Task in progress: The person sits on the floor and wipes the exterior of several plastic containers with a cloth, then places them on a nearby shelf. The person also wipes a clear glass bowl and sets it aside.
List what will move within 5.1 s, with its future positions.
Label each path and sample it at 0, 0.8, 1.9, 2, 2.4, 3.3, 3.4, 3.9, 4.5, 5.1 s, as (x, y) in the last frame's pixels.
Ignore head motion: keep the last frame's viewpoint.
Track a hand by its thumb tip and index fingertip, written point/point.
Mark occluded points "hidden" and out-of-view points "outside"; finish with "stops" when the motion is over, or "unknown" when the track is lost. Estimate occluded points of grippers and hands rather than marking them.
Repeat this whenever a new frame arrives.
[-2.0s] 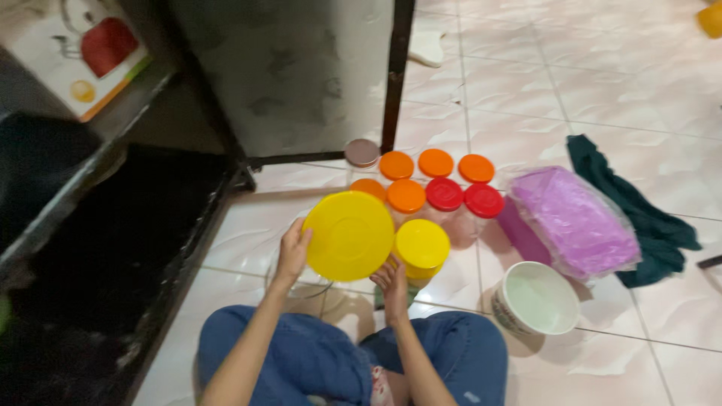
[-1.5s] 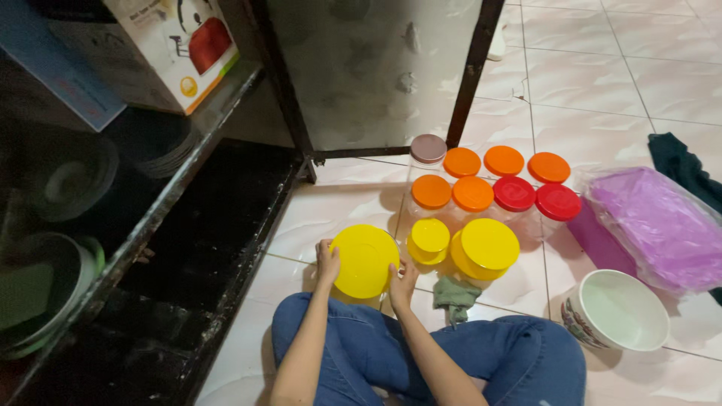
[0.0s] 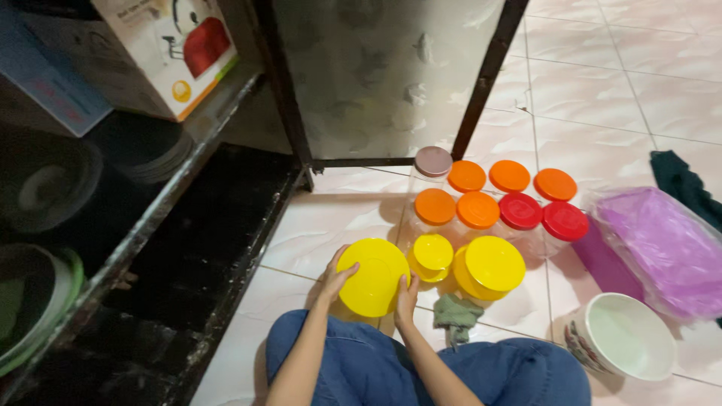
large yellow lid: (372, 276) (404, 364) (417, 352) (422, 348) (448, 347) (295, 263) (218, 238) (62, 209) (28, 217) outside
large clear glass bowl: hidden (396, 337) (413, 324) (416, 320) (429, 330) (260, 285) (229, 277) (98, 243) (67, 250) outside
left hand: (361, 263)/(352, 241) (383, 364)/(387, 343) (398, 362)/(385, 313) (404, 355)/(390, 309) (444, 364)/(429, 311) (295, 334)/(253, 272) (210, 302)/(178, 251) (57, 257)/(49, 246) (27, 262)/outside outside
right hand: (403, 271)/(407, 264) (419, 356)/(414, 315) (454, 330)/(445, 315) (460, 332)/(446, 317) (460, 332)/(432, 318) (342, 239)/(335, 228) (265, 205)/(265, 198) (106, 168)/(118, 174) (75, 168)/(94, 174) (41, 224)/(42, 209)

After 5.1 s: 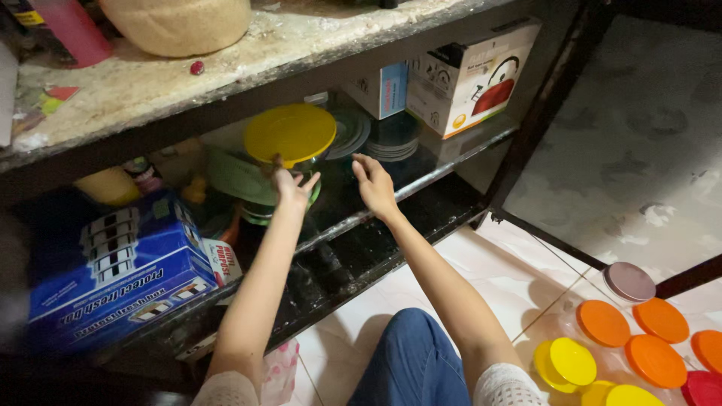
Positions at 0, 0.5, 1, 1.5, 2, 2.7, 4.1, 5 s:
large yellow lid: (290, 132) (311, 125) (336, 115) (344, 114) (344, 114) hidden hidden hidden
large clear glass bowl: (293, 158) (314, 149) (337, 140) (343, 140) (343, 140) hidden hidden hidden
medium yellow lid: (635, 397) (635, 397) (635, 397) (635, 397) (635, 397) (635, 397) outside outside
left hand: (278, 153)/(277, 162) (316, 142)/(314, 141) (339, 125)/(343, 123) (347, 135)/(349, 136) (496, 336)/(491, 298) outside/(540, 396) (530, 402)/outside outside
right hand: (354, 164)/(355, 156) (359, 158)/(364, 142) (361, 148)/(368, 135) (378, 156)/(386, 137) outside outside outside outside

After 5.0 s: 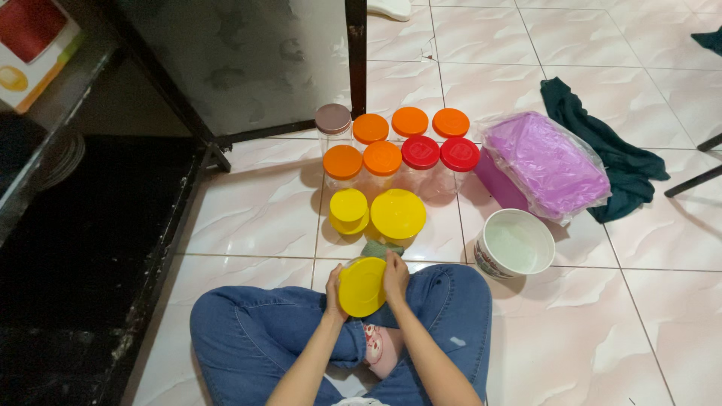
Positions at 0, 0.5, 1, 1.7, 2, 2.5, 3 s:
medium yellow lid: (362, 286) (366, 292) (369, 295) (345, 270) (328, 264) (322, 259) (349, 243)
medium clear glass bowl: (349, 288) (352, 288) (359, 278) (323, 241) (311, 245) (303, 244) (301, 247)
left hand: (339, 264)/(362, 261) (347, 262)/(364, 262) (344, 261)/(363, 263) (299, 225)/(324, 228) (279, 225)/(294, 224) (256, 229)/(277, 223) (275, 239)/(274, 238)
right hand: (385, 251)/(387, 255) (367, 292)/(358, 261) (372, 292)/(367, 269) (351, 248)/(342, 243) (331, 244)/(324, 241) (330, 239)/(322, 237) (352, 245)/(356, 237)

